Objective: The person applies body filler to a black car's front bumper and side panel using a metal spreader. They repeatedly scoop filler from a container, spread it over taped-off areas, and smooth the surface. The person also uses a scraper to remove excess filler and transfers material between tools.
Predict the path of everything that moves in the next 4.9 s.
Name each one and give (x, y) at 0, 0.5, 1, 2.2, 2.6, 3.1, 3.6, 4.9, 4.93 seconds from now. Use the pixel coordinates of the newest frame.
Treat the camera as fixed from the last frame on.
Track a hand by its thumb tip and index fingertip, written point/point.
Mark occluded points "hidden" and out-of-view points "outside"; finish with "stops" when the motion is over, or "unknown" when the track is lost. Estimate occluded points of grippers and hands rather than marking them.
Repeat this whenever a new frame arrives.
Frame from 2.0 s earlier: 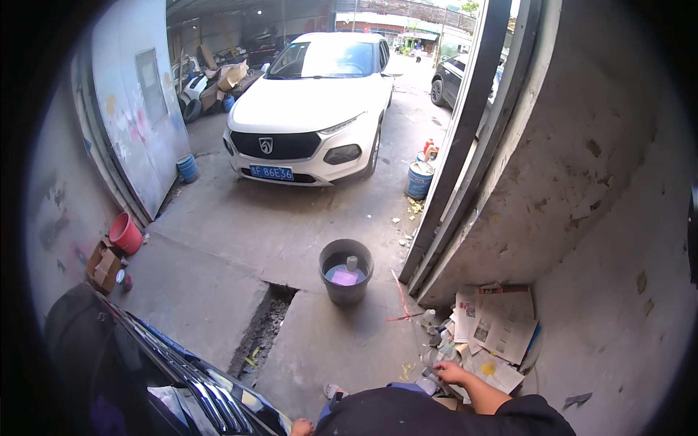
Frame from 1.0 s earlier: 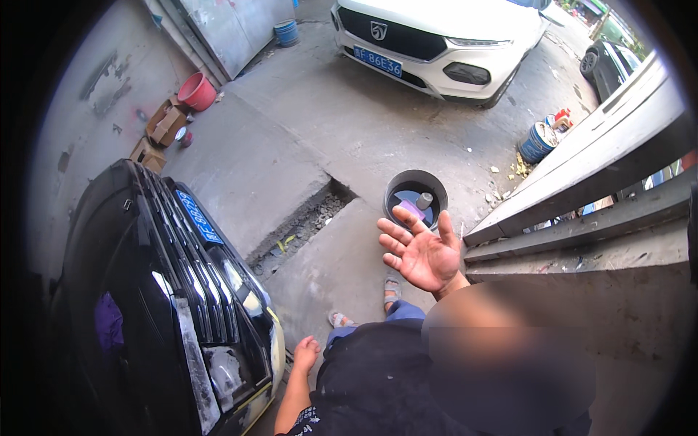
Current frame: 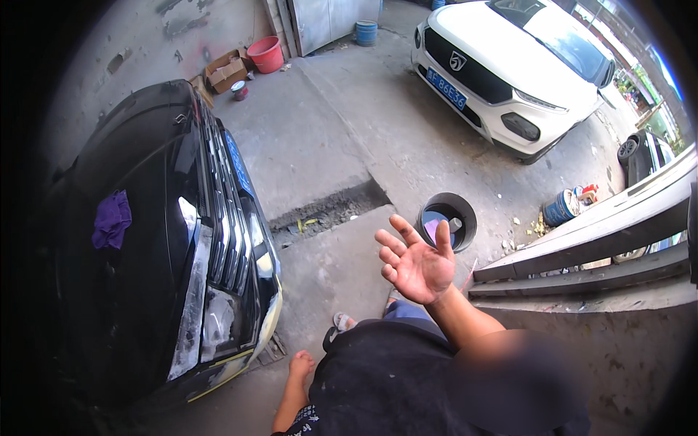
left hand: (307, 354)/(308, 350) (314, 362)/(312, 359) (351, 374)/(346, 370) (352, 386)/(346, 382) (353, 387)/(347, 382) (354, 386)/(348, 382) (353, 386)/(346, 382) (362, 380)/(355, 377) (363, 380)/(356, 377)
right hand: (445, 223)/(395, 217) (432, 209)/(386, 215) (446, 182)/(401, 187) (421, 149)/(353, 148) (415, 151)/(352, 147) (410, 154)/(352, 151) (410, 161)/(347, 160) (367, 279)/(347, 271) (366, 279)/(346, 270)

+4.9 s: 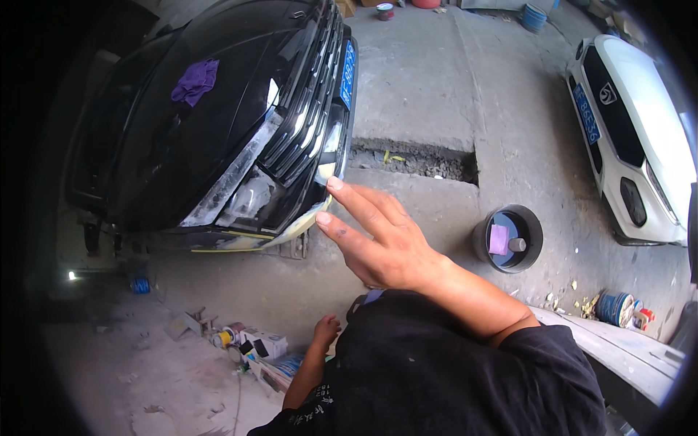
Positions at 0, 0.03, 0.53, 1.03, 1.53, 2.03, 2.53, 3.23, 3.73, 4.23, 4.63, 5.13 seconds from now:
left hand: (337, 321)/(335, 314) (338, 321)/(336, 315) (347, 332)/(346, 328) (343, 337)/(346, 334) (347, 348)/(352, 348) (354, 335)/(360, 334) (356, 333)/(361, 332) (349, 306)/(352, 302) (391, 308)/(396, 299) (398, 315)/(406, 299) (393, 313)/(400, 297) (368, 321)/(372, 317)
right hand: (353, 237)/(323, 216) (353, 236)/(325, 215) (417, 263)/(405, 250) (418, 282)/(423, 271) (397, 282)/(394, 270) (402, 276)/(399, 272) (405, 284)/(400, 269) (400, 294)/(390, 274) (406, 313)/(396, 291) (410, 323)/(403, 295) (406, 319)/(389, 295) (396, 290)/(390, 270)

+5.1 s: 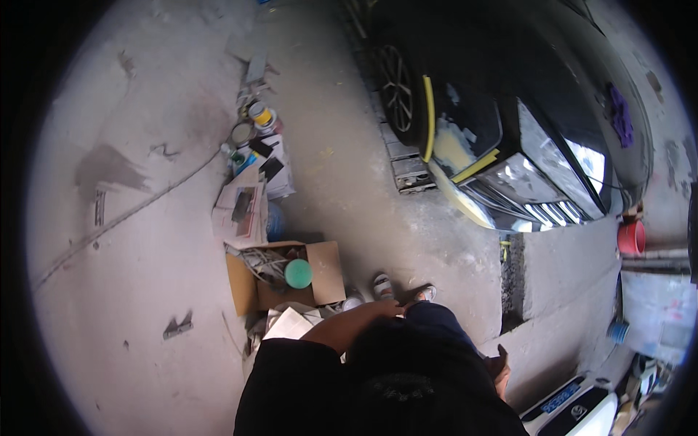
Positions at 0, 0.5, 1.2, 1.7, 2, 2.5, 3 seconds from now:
folded newspaper sheet: hidden (313, 388) (313, 388) (313, 388) (295, 402) (300, 404) (305, 400)
small dark lighter: hidden (507, 312) (503, 311) (501, 311) (486, 326) stops
left hand: (402, 315)/(401, 313) (398, 322)/(402, 318) (372, 365)/(372, 364) (331, 366)/(317, 362) (329, 384)/(315, 384) (322, 381)/(307, 381) (326, 387)/(312, 385)
right hand: (487, 360)/(500, 347) (502, 302)/(498, 296) (495, 317)/(486, 308) (498, 314)/(498, 303) (484, 328)/(483, 318) stops

